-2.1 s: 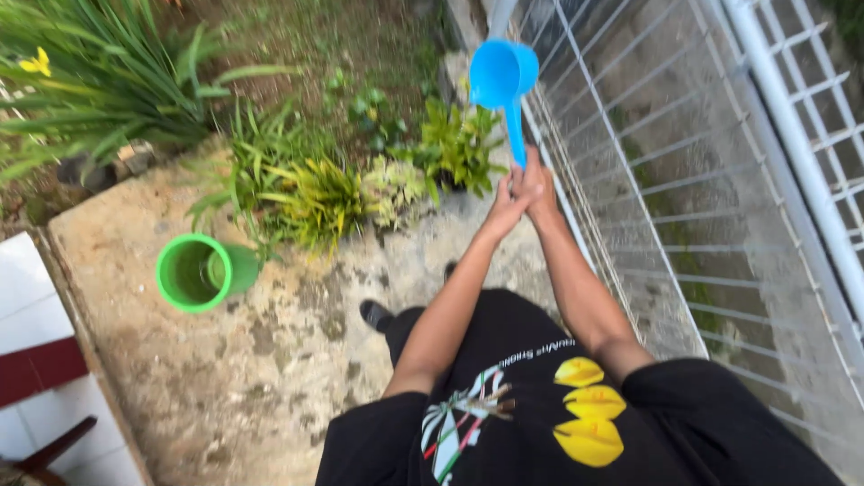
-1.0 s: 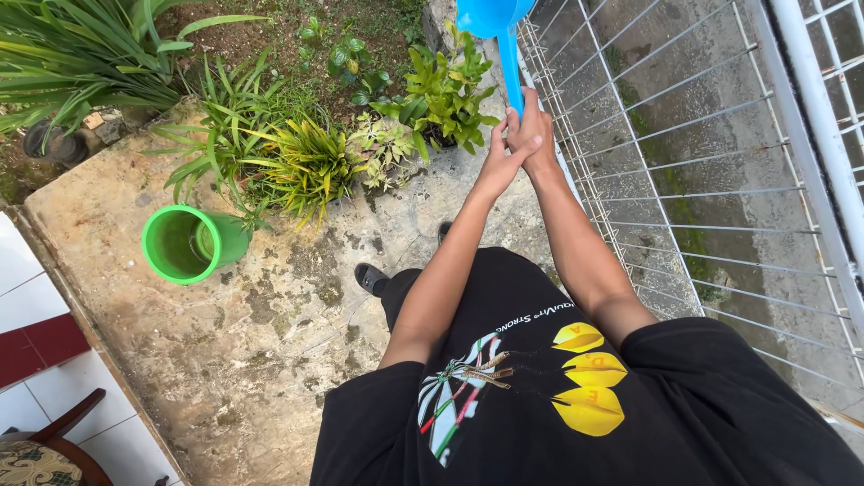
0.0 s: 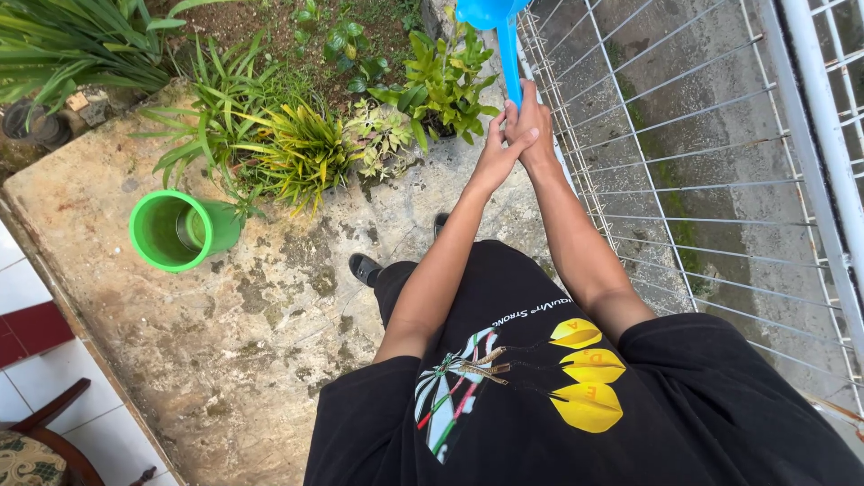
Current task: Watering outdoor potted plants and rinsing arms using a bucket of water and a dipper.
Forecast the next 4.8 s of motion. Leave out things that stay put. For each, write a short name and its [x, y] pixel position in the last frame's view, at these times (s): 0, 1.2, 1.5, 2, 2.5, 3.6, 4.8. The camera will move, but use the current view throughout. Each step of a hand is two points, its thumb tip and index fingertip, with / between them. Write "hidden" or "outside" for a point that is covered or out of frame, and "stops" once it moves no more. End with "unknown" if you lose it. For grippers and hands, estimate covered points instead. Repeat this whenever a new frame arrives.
blue plastic water dipper: [498, 18] [399, 85] [404, 90] [393, 68] [390, 70] [392, 95] [397, 102]
left hand: [533, 132]/[505, 111] [449, 153]/[420, 138] [448, 157]/[420, 140] [448, 164]/[421, 143] [445, 166]/[420, 148] [438, 161]/[411, 144] [439, 166]/[413, 148]
right hand: [508, 101]/[521, 80] [413, 129]/[419, 109] [414, 130]/[421, 111] [414, 136]/[423, 116] [413, 138]/[421, 119] [406, 135]/[410, 115] [408, 139]/[414, 121]

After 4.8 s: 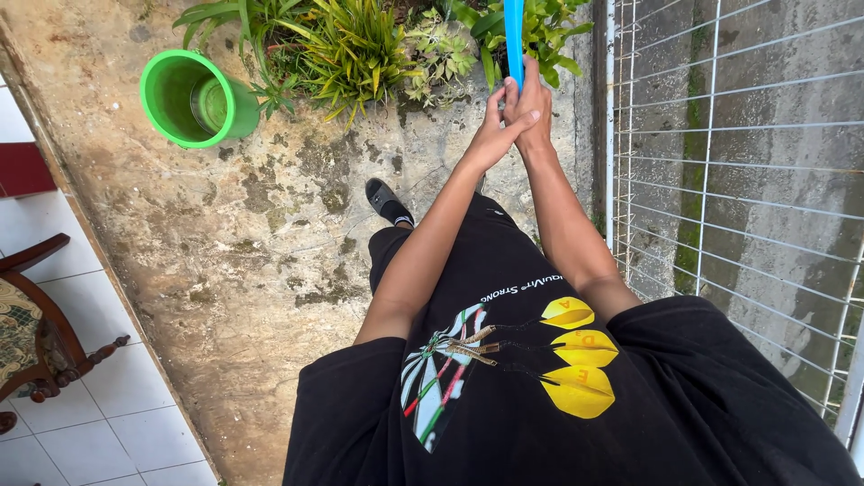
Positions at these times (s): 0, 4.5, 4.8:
blue plastic water dipper: [513, 30] outside outside
left hand: [535, 114]/[504, 86] outside outside
right hand: [510, 75]/[523, 56] outside outside

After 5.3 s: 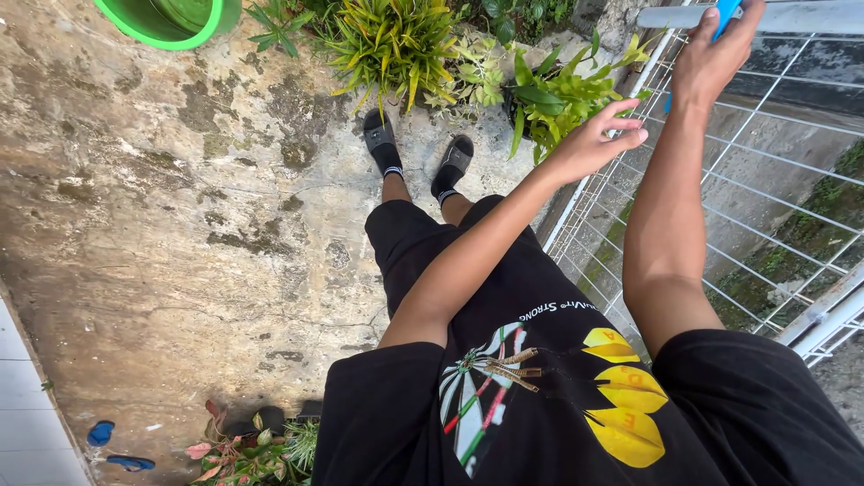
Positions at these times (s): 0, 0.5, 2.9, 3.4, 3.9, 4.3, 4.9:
blue plastic water dipper: [726, 12] [704, 23] hidden [667, 48] [633, 87] [621, 108] [620, 119]
left hand: [644, 137]/[638, 99] [628, 137]/[618, 98] [595, 170]/[590, 137] [608, 195]/[605, 161] [612, 207]/[609, 173] [610, 212]/[601, 188] [615, 220]/[601, 199]
right hand: [713, 12]/outside [693, 21]/outside unknown

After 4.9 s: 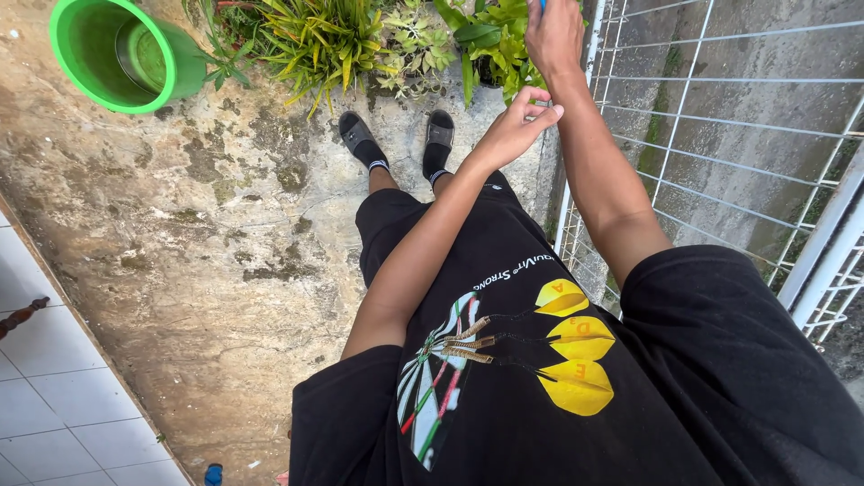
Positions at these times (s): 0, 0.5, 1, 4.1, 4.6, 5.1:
left hand: [560, 108]/[548, 96] [556, 107]/[546, 103] [556, 107]/[547, 96] [540, 96]/[530, 80] [543, 96]/[533, 81] [541, 103]/[530, 84]

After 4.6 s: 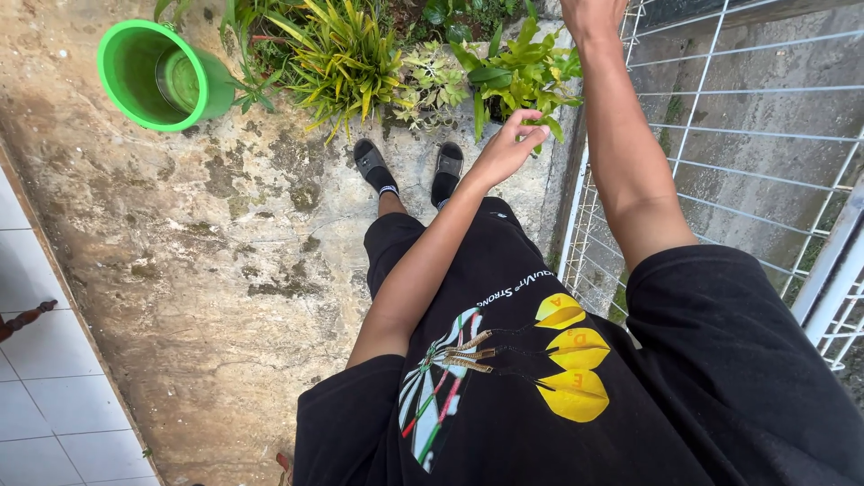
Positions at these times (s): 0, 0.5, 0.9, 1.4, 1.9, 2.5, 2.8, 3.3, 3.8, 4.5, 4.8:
blue plastic water dipper: hidden hidden [521, 31] [521, 25] [557, 36] [474, 84] [357, 111] [219, 141] [165, 119] [171, 65] [189, 98]
left hand: [547, 129]/[539, 115] [546, 135]/[535, 118] [519, 139]/[507, 121] [514, 146]/[505, 130] [496, 146]/[488, 133] [472, 160]/[466, 150] [408, 153]/[402, 145] [264, 172]/[269, 163] [160, 196]/[156, 184] [145, 170]/[157, 167] [142, 186]/[155, 186]

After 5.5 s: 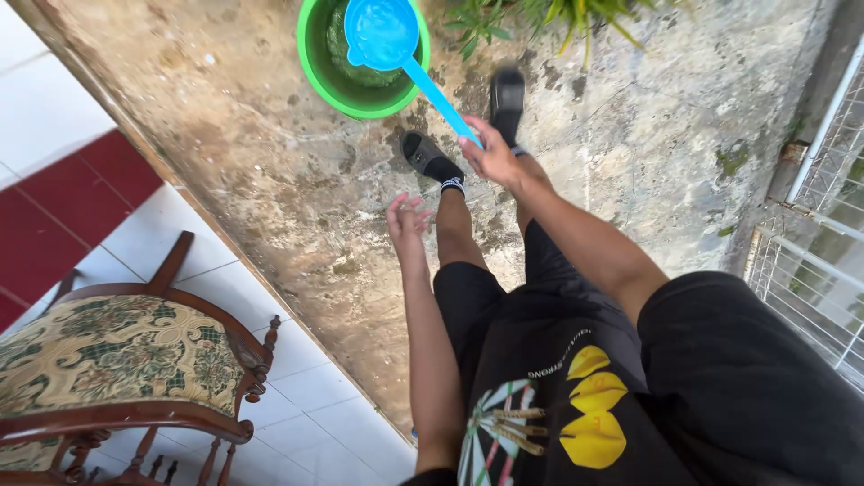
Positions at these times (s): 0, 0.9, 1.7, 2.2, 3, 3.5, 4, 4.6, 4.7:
blue plastic water dipper: [391, 46] [675, 102] [708, 110] [708, 107] [705, 98] [716, 104] [721, 99] [737, 99] [738, 99]
left hand: [407, 207]/[406, 194] [658, 145]/[627, 107] [710, 182]/[670, 129] [711, 189]/[681, 137] [708, 194]/[682, 141] [713, 199]/[691, 146] [718, 193]/[696, 141] [740, 202]/[710, 138] [740, 203]/[710, 139]
right hand: [459, 140]/[454, 120] [661, 150]/[671, 122] [697, 135]/[708, 109] [700, 126]/[715, 103] [697, 112]/[718, 91] [708, 119]/[727, 101] [711, 110]/[734, 92] [728, 108]/[751, 89] [729, 109]/[752, 90]

